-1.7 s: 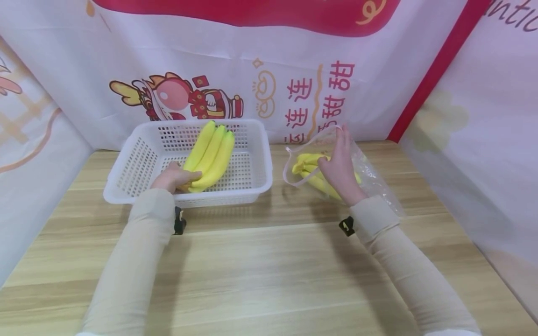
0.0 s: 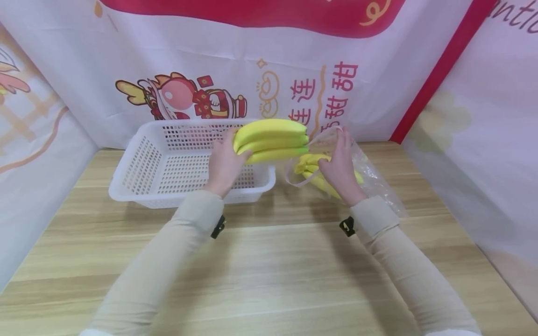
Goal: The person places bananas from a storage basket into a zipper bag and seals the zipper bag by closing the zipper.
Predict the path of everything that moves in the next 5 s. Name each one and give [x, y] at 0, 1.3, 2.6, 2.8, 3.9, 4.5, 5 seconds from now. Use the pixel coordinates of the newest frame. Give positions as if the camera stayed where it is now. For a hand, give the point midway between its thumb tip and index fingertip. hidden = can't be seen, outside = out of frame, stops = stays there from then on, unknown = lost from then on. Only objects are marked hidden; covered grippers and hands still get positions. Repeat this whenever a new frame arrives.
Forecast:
yellow banana bunch: [272, 140] [295, 143] [294, 145] [297, 148] [308, 158] [309, 155] [307, 150]
yellow banana bunch: [322, 175] [322, 175] [328, 182] [329, 183] [321, 186] stops
clear zipper bag with pink seal: [343, 173] [344, 173] [345, 173] [347, 174] [354, 176] stops
left hand: [241, 139] [263, 140] [274, 148] [279, 150] [298, 161] [295, 160] [291, 156]
right hand: [326, 144] [324, 146] [327, 147] [325, 147] [309, 157] [311, 154] [312, 153]

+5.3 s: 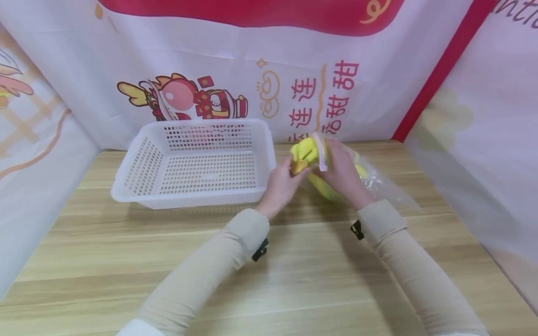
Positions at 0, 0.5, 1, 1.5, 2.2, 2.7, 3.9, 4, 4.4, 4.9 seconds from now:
yellow banana bunch: [309, 153] [314, 157] [316, 157] [317, 156] [319, 156] [322, 157] [362, 169] [363, 169] [357, 175] [345, 175]
yellow banana bunch: [324, 187] [329, 187] [330, 188] [330, 186] [330, 187] [331, 187] [329, 184] [330, 184] [330, 181] [323, 174]
clear zipper bag with pink seal: [355, 175] [357, 173] [358, 173] [357, 172] [358, 172] [359, 172] [351, 175] [351, 175] [347, 176] [336, 171]
left hand: [300, 160] [305, 164] [308, 158] [308, 156] [307, 152] [308, 153] [293, 151] [290, 150] [284, 149] [275, 153]
right hand: [309, 153] [313, 155] [313, 155] [314, 153] [312, 156] [311, 156] [311, 156] [313, 155] [321, 151] [332, 140]

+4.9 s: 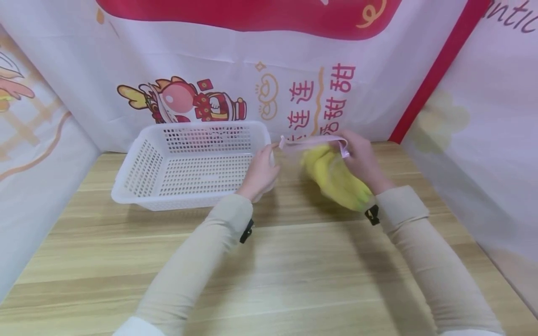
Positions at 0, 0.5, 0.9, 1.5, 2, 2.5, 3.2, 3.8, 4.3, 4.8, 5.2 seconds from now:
yellow banana bunch: [343, 175] [345, 165] [343, 164] [346, 165] [339, 164] [344, 168] [344, 172] stops
yellow banana bunch: [321, 175] [319, 174] [317, 173] [314, 173] [308, 170] [309, 172] [309, 174] stops
clear zipper bag with pink seal: [334, 172] [334, 164] [333, 161] [332, 158] [329, 158] [332, 161] [332, 164] stops
left hand: [274, 154] [275, 153] [278, 145] [274, 139] [269, 135] [274, 135] [278, 134] [278, 139] [278, 136] stops
right hand: [330, 142] [348, 126] [355, 114] [367, 110] [369, 112] [381, 122] [374, 104] [289, 123] [278, 135] stops

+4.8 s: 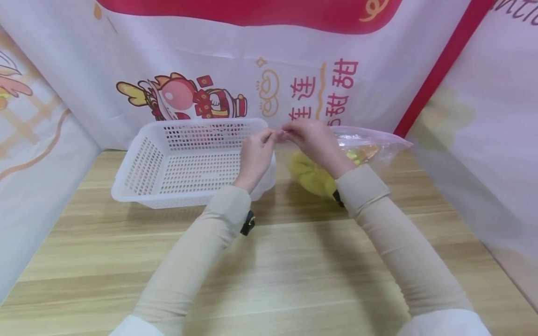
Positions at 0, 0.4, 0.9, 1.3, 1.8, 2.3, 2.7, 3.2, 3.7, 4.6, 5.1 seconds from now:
yellow banana bunch: [345, 171] [343, 172] [336, 182] [337, 181] [337, 181] [338, 181] [340, 181] [342, 181] [342, 180] stops
right hand: [278, 134] [280, 134] [288, 137] [291, 141] [293, 142] [296, 141] [302, 143] [305, 142] [302, 141] [311, 143] [317, 142]

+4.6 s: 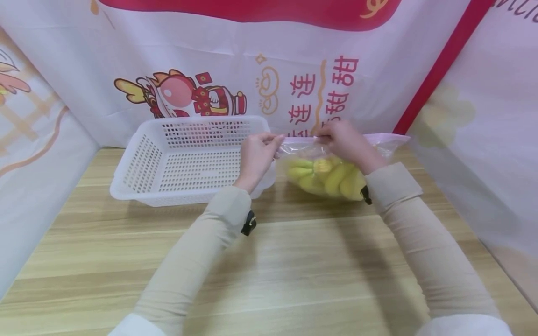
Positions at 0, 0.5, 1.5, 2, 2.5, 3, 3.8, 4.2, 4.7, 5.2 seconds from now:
yellow banana bunch: [345, 178] [346, 177] [347, 173] [347, 172] [347, 171] stops
left hand: [280, 137] [279, 136] [279, 134] [280, 133] [278, 133] [277, 133] [278, 138] [282, 141] [285, 144] [292, 145]
right hand: [311, 141] [317, 140] [343, 135] [349, 134] [361, 129] [381, 125] [384, 132] [377, 137] [363, 135] [361, 140]

